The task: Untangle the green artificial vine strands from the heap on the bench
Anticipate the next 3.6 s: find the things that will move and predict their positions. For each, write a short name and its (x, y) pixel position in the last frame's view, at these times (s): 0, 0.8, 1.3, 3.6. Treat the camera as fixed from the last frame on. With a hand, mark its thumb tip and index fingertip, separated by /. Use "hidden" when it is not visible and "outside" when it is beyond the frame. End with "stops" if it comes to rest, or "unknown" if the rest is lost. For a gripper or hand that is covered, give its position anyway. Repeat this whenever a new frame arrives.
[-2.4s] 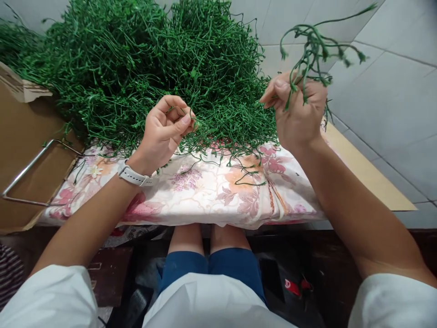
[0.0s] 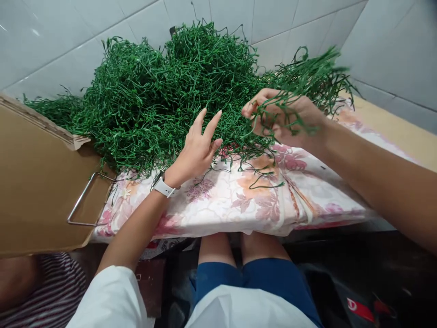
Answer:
bunch of green artificial vine strands: (292, 98) (259, 149) (262, 153) (244, 166)
left hand: (223, 141)/(220, 114) (231, 137)/(229, 147) (212, 120)/(218, 151) (234, 164)/(220, 166)
right hand: (254, 109)/(259, 110) (235, 136)/(236, 137) (237, 144)/(243, 140) (220, 151)/(225, 151)

